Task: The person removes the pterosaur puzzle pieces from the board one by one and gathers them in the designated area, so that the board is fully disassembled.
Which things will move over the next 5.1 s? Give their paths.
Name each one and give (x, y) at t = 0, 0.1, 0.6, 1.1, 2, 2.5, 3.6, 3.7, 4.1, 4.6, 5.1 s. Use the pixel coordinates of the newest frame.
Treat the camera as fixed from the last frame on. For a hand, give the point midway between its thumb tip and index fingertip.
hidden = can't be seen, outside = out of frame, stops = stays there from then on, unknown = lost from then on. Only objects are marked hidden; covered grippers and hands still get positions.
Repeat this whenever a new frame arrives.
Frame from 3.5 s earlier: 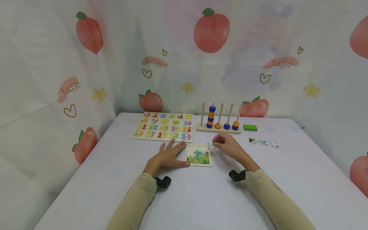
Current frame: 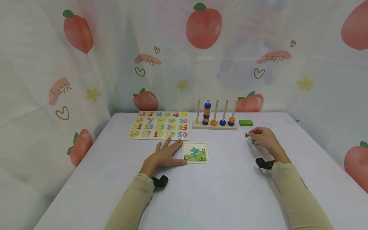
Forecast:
teal pterosaur body puzzle piece: (195, 152) (195, 152) (195, 152) (195, 152) (195, 152) (195, 152) (194, 151) (194, 150) (195, 148) (205, 143) (218, 139)
right hand: (255, 133) (253, 133) (236, 134) (218, 138) (203, 147) (201, 149) (200, 146) (200, 146) (203, 143) (212, 139) (224, 134)

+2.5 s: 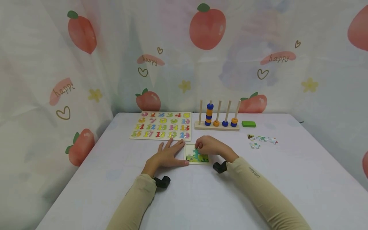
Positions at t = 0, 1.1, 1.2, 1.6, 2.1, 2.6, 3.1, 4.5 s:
teal pterosaur body puzzle piece: (197, 153) (196, 152) (196, 151) (198, 149) (208, 144) (220, 140) (234, 135) (265, 141)
right hand: (204, 150) (202, 147) (202, 147) (205, 144) (215, 140) (227, 135) (240, 130) (272, 137)

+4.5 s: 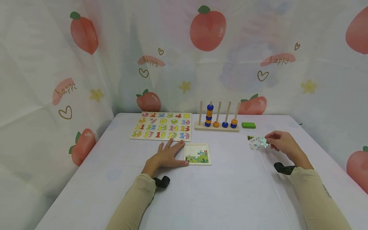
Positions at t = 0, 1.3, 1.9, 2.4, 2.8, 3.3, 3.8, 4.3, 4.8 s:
right hand: (272, 139) (274, 145) (275, 144) (273, 137) (263, 131) (248, 131) (230, 135) (216, 140) (209, 150)

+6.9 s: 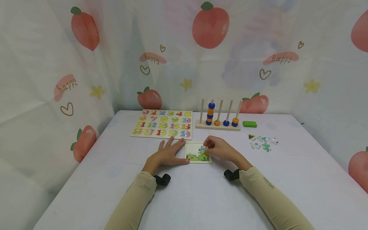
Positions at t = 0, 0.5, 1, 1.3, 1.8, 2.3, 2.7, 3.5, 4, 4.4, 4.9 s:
teal and white puzzle piece with red spot: (203, 149) (210, 144) (222, 138) (229, 134) (246, 130) (260, 131) (270, 133) (277, 147) stops
right hand: (211, 148) (219, 143) (230, 135) (238, 132) (254, 126) (269, 127) (279, 130) (289, 145) stops

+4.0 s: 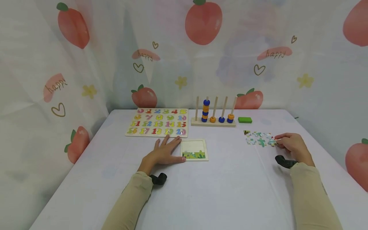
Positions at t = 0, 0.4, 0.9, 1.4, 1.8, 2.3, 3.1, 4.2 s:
right hand: (283, 140) (283, 140) (285, 139) (275, 129) (261, 126) (244, 124) (209, 133) (194, 150)

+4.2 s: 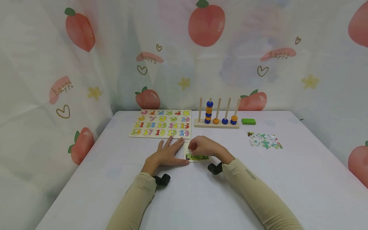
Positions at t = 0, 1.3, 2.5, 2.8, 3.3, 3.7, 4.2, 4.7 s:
green grass corner puzzle piece: (190, 157) (189, 156) (210, 143) (219, 141) (232, 140) (243, 140) (255, 143) (259, 149)
right hand: (197, 152) (195, 152) (216, 139) (225, 138) (238, 137) (250, 138) (262, 141) (266, 147)

